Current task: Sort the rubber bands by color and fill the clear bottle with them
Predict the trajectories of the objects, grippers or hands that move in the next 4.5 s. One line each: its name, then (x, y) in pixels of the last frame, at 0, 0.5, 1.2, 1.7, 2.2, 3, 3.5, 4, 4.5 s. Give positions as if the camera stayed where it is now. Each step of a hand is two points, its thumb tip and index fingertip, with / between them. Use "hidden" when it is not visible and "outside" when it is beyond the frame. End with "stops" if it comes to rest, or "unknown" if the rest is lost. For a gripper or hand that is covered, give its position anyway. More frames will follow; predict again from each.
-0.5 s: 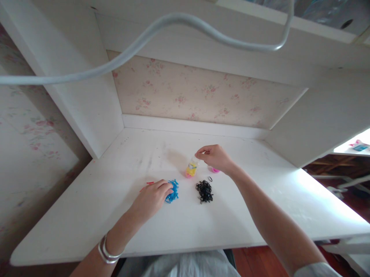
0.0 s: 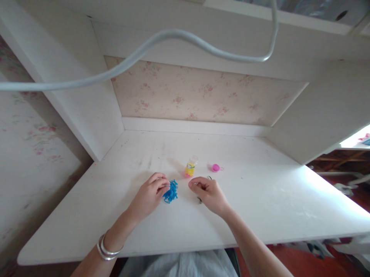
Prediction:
blue rubber band: hidden (179, 180) (198, 156) (198, 162) hidden hidden hidden hidden hidden
blue rubber band: hidden hidden hidden hidden (178, 198) (194, 165) (192, 159) (192, 163) hidden
blue rubber band: hidden hidden hidden hidden hidden hidden (168, 202) (169, 201) (191, 164)
left hand: (168, 185)/(171, 186) (177, 180)/(181, 180) (196, 154)/(197, 151) (194, 154)/(196, 152) (170, 183)/(172, 181) (164, 206)/(168, 204) (164, 206)/(169, 202) (166, 205)/(169, 201) (189, 159)/(188, 160)
right hand: (191, 184)/(189, 189) (183, 207)/(179, 210) (183, 212)/(185, 218) (182, 212)/(185, 217) (180, 200)/(181, 203) (202, 168)/(198, 168) (198, 157)/(195, 159) (206, 169)/(201, 171) (194, 202)/(188, 203)

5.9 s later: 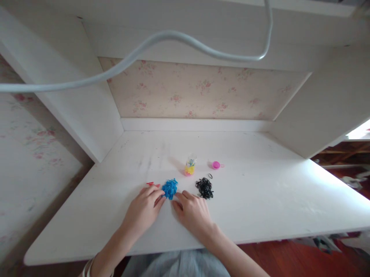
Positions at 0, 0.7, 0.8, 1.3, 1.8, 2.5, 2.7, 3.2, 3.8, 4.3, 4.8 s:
blue rubber band: hidden (177, 190) (181, 191) (197, 164) (190, 159) hidden hidden hidden hidden hidden hidden
blue rubber band: hidden hidden hidden (167, 200) (168, 202) (179, 178) (186, 159) (193, 155) hidden hidden hidden
left hand: (164, 197)/(166, 194) (164, 193)/(166, 194) (165, 192)/(167, 192) (162, 202)/(165, 198) (163, 204)/(167, 199) (174, 179)/(175, 177) (182, 159)/(182, 155) (191, 152)/(194, 147) (177, 161)/(180, 157) (168, 199)/(167, 200) (165, 196)/(167, 197)
right hand: (176, 201)/(176, 201) (182, 192)/(180, 194) (185, 190)/(183, 192) (202, 165)/(199, 167) (194, 155)/(192, 158) (189, 202)/(186, 208) (190, 207)/(185, 211) (190, 208)/(184, 211) (188, 208)/(183, 212) (182, 191)/(181, 192) (188, 188)/(187, 192)

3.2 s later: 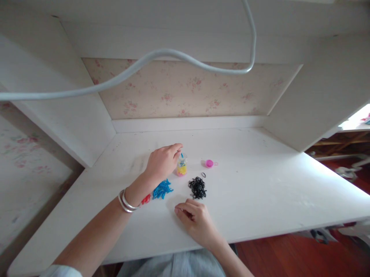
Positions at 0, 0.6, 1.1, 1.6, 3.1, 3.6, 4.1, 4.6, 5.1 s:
blue rubber band: hidden hidden hidden hidden (162, 199) (167, 197) (172, 196) (174, 190) (171, 188)
left hand: (179, 152)/(183, 147) (164, 163)/(168, 158) (158, 202)/(158, 202) (155, 199)/(158, 200) (154, 202)/(154, 203) (163, 198)/(164, 196) (169, 196)/(170, 195) (171, 187)/(173, 190) (167, 184)/(168, 189)
right hand: (179, 210)/(174, 214) (178, 210)/(173, 214) (173, 193)/(172, 193) (178, 189)/(178, 193) (185, 173)/(183, 175) (171, 203)/(169, 195) (179, 199)/(174, 200) (183, 195)/(176, 191) (182, 197)/(175, 194)

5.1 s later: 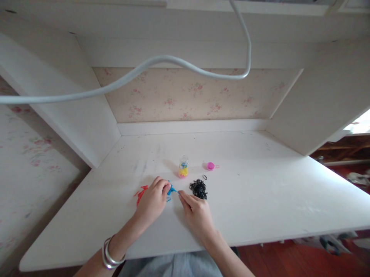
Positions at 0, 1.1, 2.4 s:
blue rubber band: (172, 189) (183, 157) hidden
left hand: (169, 184)/(169, 189) (180, 155)/(180, 157) (160, 182)/(162, 183)

